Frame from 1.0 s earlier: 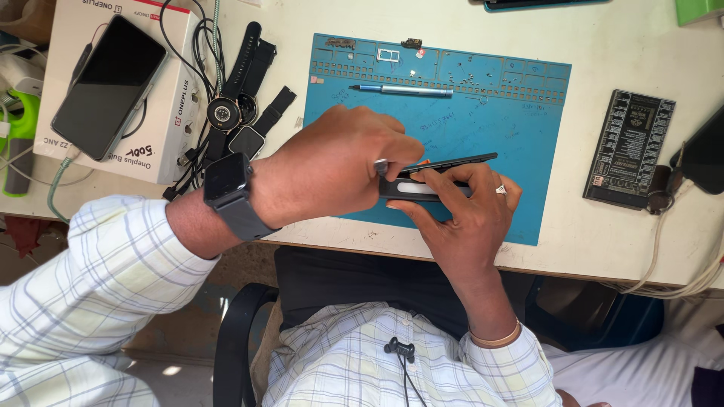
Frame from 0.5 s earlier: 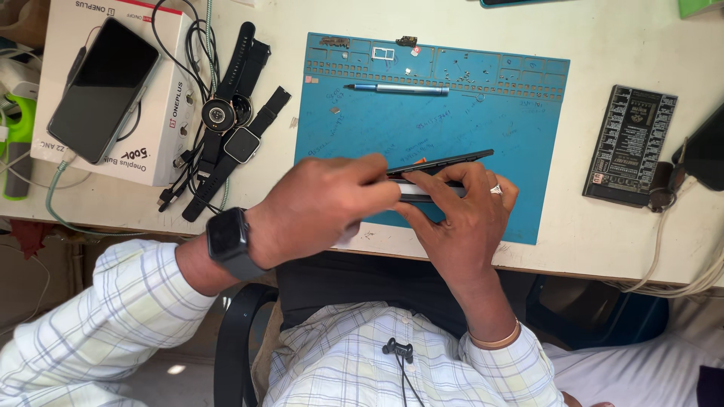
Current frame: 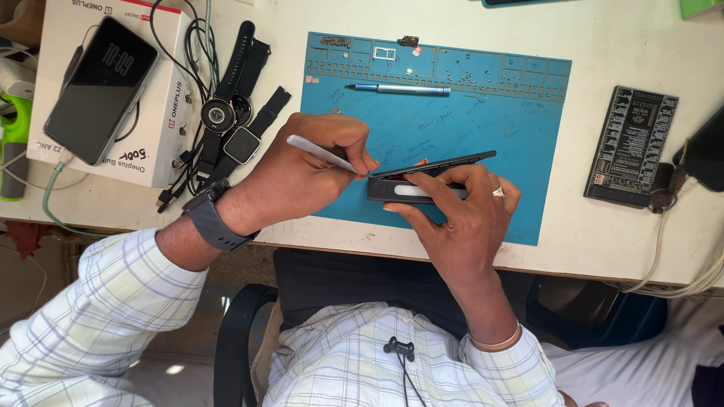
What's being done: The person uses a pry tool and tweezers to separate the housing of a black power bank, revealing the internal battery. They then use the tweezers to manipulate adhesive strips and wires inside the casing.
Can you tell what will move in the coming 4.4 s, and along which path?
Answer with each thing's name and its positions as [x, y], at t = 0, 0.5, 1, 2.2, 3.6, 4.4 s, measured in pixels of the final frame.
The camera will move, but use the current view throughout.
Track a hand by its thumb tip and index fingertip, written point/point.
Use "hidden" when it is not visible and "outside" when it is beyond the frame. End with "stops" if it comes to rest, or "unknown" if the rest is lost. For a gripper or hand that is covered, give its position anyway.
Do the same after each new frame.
black power bank: [430, 180] [430, 176] [431, 177] [432, 177] [434, 187] [441, 192]
metal tweezers: [326, 156] [344, 146] [324, 152] [354, 258] [299, 173] [309, 141]
left hand: [352, 166]/[344, 168] [360, 161]/[356, 159] [355, 167]/[349, 170] [374, 214]/[366, 213] [340, 184]/[320, 172] [342, 173]/[325, 179]
right hand: [387, 212]/[416, 176] [388, 210]/[415, 173] [386, 212]/[412, 175] [389, 210]/[410, 174] [394, 219]/[417, 185] [401, 228]/[424, 199]

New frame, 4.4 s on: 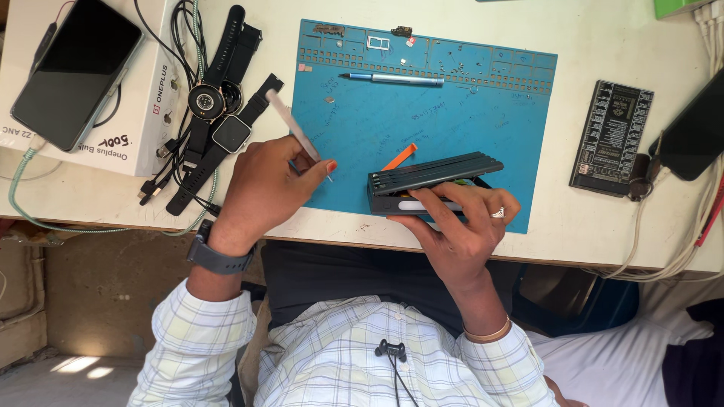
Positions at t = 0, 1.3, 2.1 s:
metal tweezers: [299, 133] [298, 118] [298, 118]
left hand: [333, 166]/[315, 172] [385, 193]/[416, 133] [382, 195]/[412, 133]
right hand: [392, 221]/[415, 191] [386, 204]/[446, 122] [392, 204]/[441, 150]

